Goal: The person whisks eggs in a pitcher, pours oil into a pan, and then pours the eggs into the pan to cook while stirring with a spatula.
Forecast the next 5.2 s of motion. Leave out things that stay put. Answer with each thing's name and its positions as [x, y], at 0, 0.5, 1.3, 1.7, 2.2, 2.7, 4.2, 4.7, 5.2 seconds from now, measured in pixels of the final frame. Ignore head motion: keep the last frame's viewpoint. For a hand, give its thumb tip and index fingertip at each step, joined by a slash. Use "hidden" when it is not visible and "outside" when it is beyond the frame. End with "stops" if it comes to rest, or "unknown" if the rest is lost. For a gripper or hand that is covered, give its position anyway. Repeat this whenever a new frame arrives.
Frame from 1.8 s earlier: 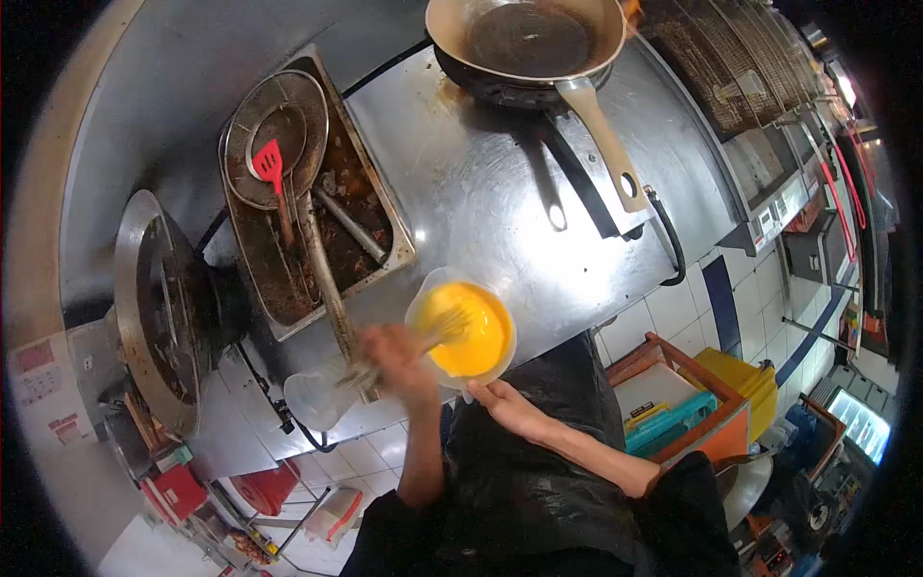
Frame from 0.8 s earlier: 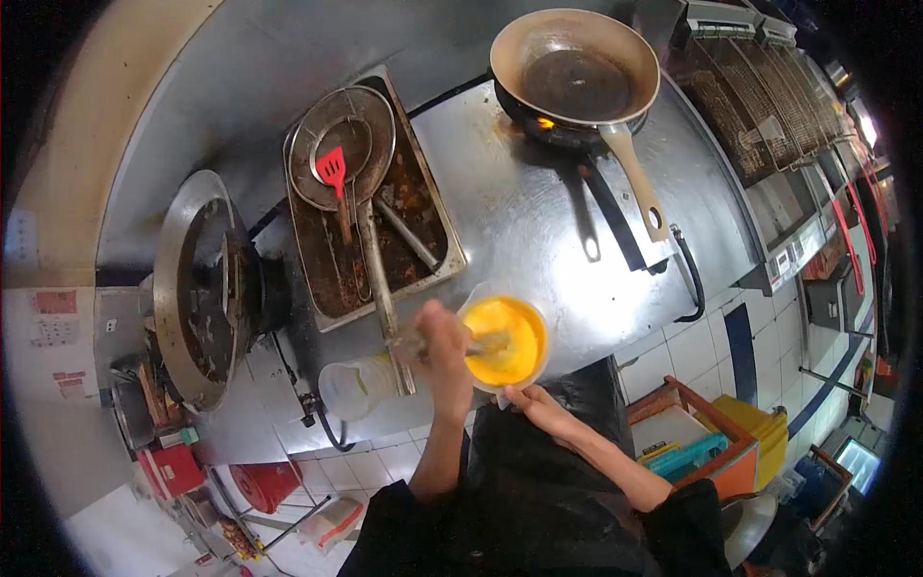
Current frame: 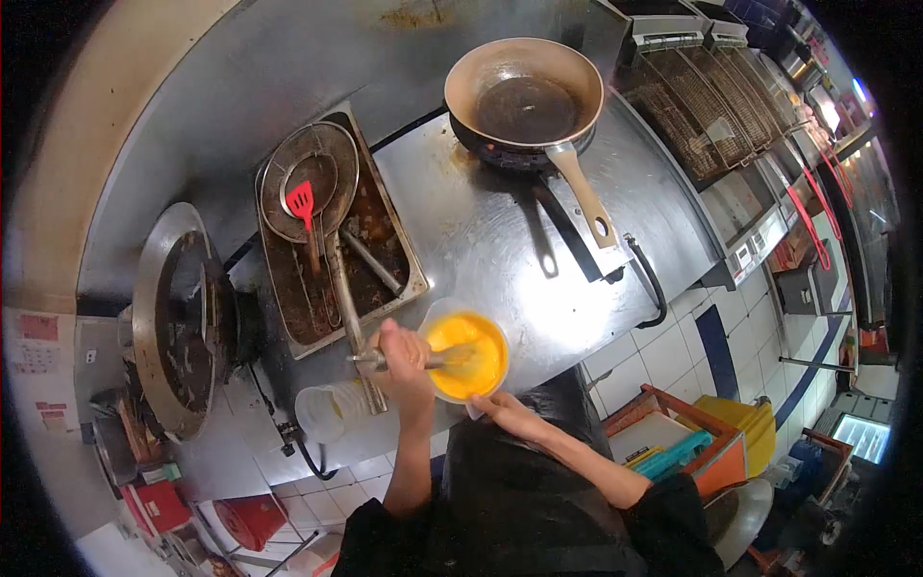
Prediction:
metal whisk: [418, 358] [427, 352] [432, 351] [429, 356] [435, 346] [426, 345] [412, 356] stops
beige frying pan: [524, 98] [524, 98] [524, 98] [524, 98] [524, 98] [524, 98] [532, 92] [555, 92] [544, 88]
left hand: [389, 318]/[401, 355] [409, 318]/[421, 335] [419, 314]/[432, 343] [412, 322]/[424, 349] [423, 310]/[435, 331] [395, 314]/[409, 328] [519, 436]/[523, 436] [527, 434]/[529, 431] [526, 434]/[531, 435]
right hand: [473, 394]/[467, 405] [474, 394]/[469, 409] [476, 392]/[468, 407] [476, 391]/[472, 409] [477, 391]/[477, 412] [471, 390]/[472, 405] [587, 192]/[595, 192] [616, 170]/[621, 179] [593, 184]/[593, 192]

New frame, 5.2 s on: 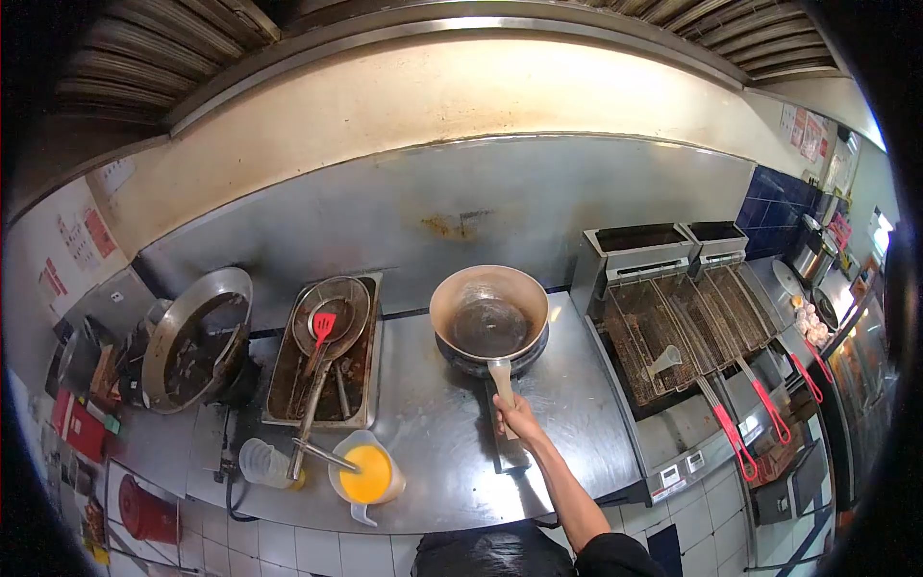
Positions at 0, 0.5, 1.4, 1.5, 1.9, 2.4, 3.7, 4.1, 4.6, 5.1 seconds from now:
clear measuring jug of oil: [270, 464] [270, 464] [224, 434] [228, 407] [374, 321] [429, 301] [426, 306] [423, 303] [419, 307] [327, 300]
left hand: [403, 568]/[407, 571] [252, 523]/[260, 528] [188, 428]/[195, 443] [187, 390]/[192, 410] [357, 274]/[337, 301] [452, 255]/[422, 262] [451, 264]/[423, 267] [442, 260]/[413, 265] [432, 263]/[404, 272] [284, 271]/[288, 306]

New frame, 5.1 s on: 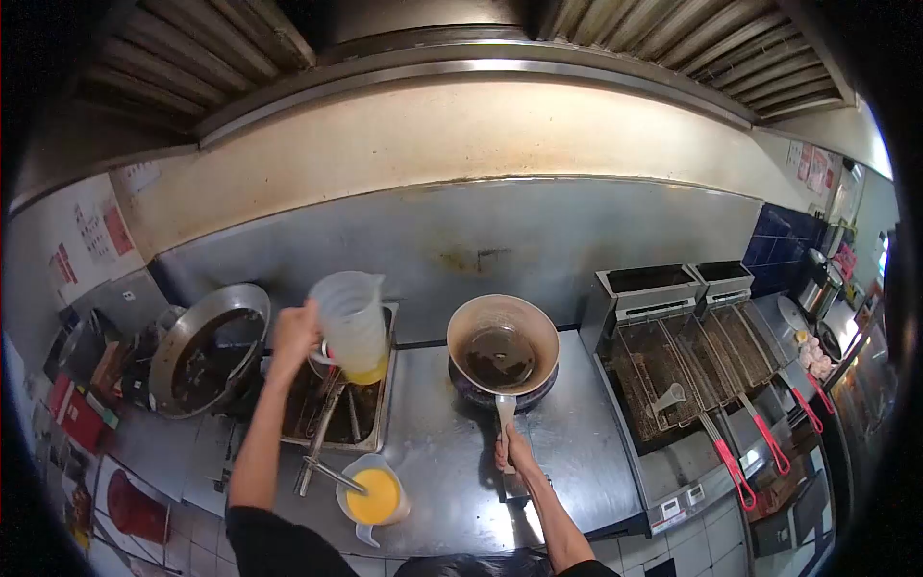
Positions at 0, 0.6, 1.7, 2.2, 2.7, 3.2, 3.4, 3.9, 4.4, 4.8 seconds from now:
clear measuring jug of oil: [352, 327] [214, 487] [274, 477] stops
left hand: [312, 296]/[314, 329] [183, 477]/[192, 496] [297, 553]/[294, 557] outside outside unknown
right hand: [512, 420]/[499, 436] [523, 408]/[529, 419] [534, 414]/[547, 416] [521, 440]/[523, 435] [533, 421]/[545, 419] unknown

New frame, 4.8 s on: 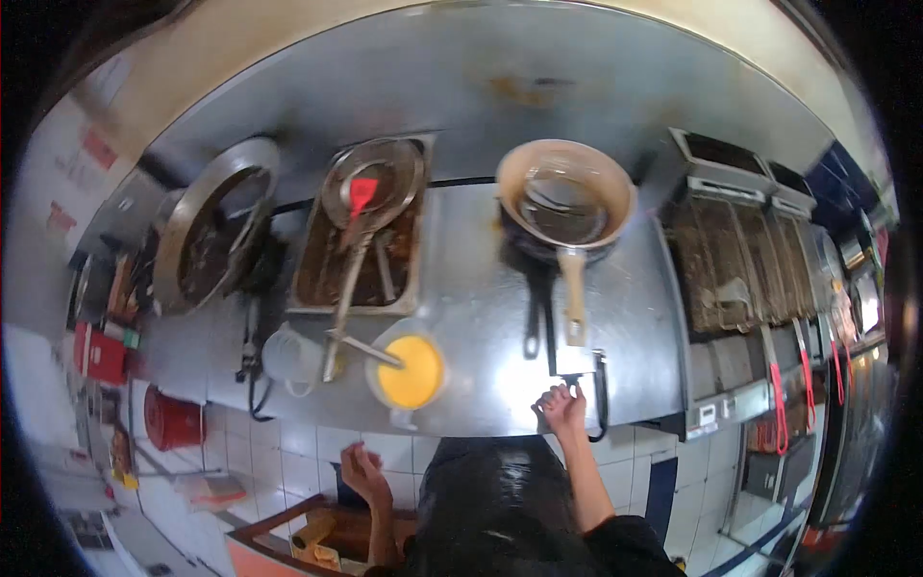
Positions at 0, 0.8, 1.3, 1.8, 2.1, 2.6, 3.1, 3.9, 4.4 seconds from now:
metal whisk: [371, 351] [387, 371] [380, 362] [380, 366] [397, 382] [479, 353] [656, 220] [656, 389] [656, 389]
clear plastic pitcher of beaten eggs: [407, 369] [427, 373] [423, 373] [421, 373] [428, 373] [551, 361] [688, 252] [656, 359] [655, 360]
left hand: [362, 444]/[365, 442] [382, 340]/[385, 367] [370, 321]/[374, 347] [362, 326]/[367, 352] [403, 365]/[396, 373] [474, 352]/[467, 341] [689, 212]/[671, 203] [575, 325]/[575, 326] [572, 322]/[573, 328]
right hand: [571, 377]/[559, 384] [429, 402]/[428, 424] [426, 404]/[424, 421] [432, 401]/[429, 414] [443, 406]/[442, 417] [593, 415]/[580, 427] [728, 286]/[708, 303] [672, 387]/[659, 397] [711, 383]/[714, 382]

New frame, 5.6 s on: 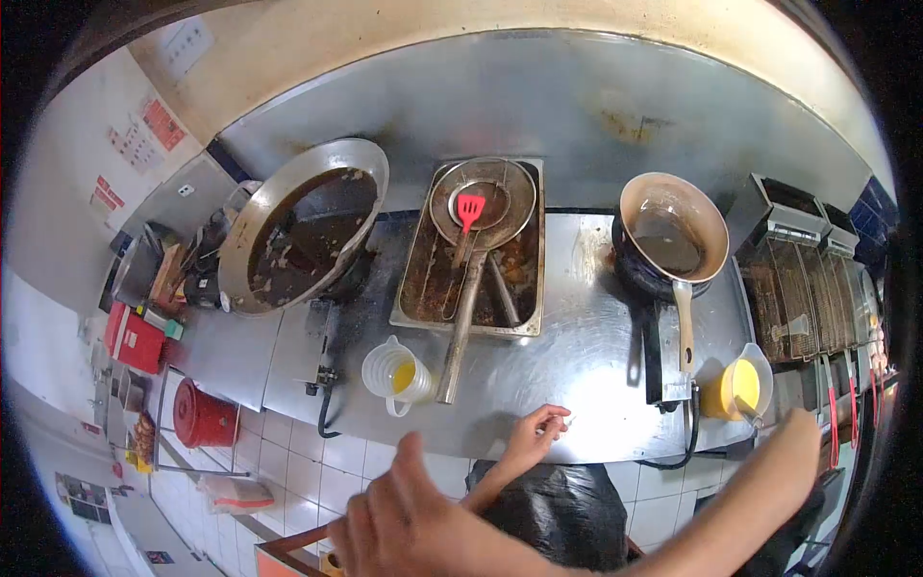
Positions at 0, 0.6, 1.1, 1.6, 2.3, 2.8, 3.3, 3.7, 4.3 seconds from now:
left hand: [559, 414]/[566, 409] [581, 419]/[587, 415] [562, 449]/[553, 447] [519, 492]/[516, 490] [508, 461]/[508, 460] [502, 468]/[501, 470] [505, 472]/[505, 473] [501, 472]/[494, 473] [508, 468]/[507, 469]
right hand: [426, 541]/[404, 508] [548, 572]/[539, 542] [688, 469]/[685, 465] [699, 333]/[679, 337] [689, 359]/[670, 363] [657, 449]/[664, 453] stops

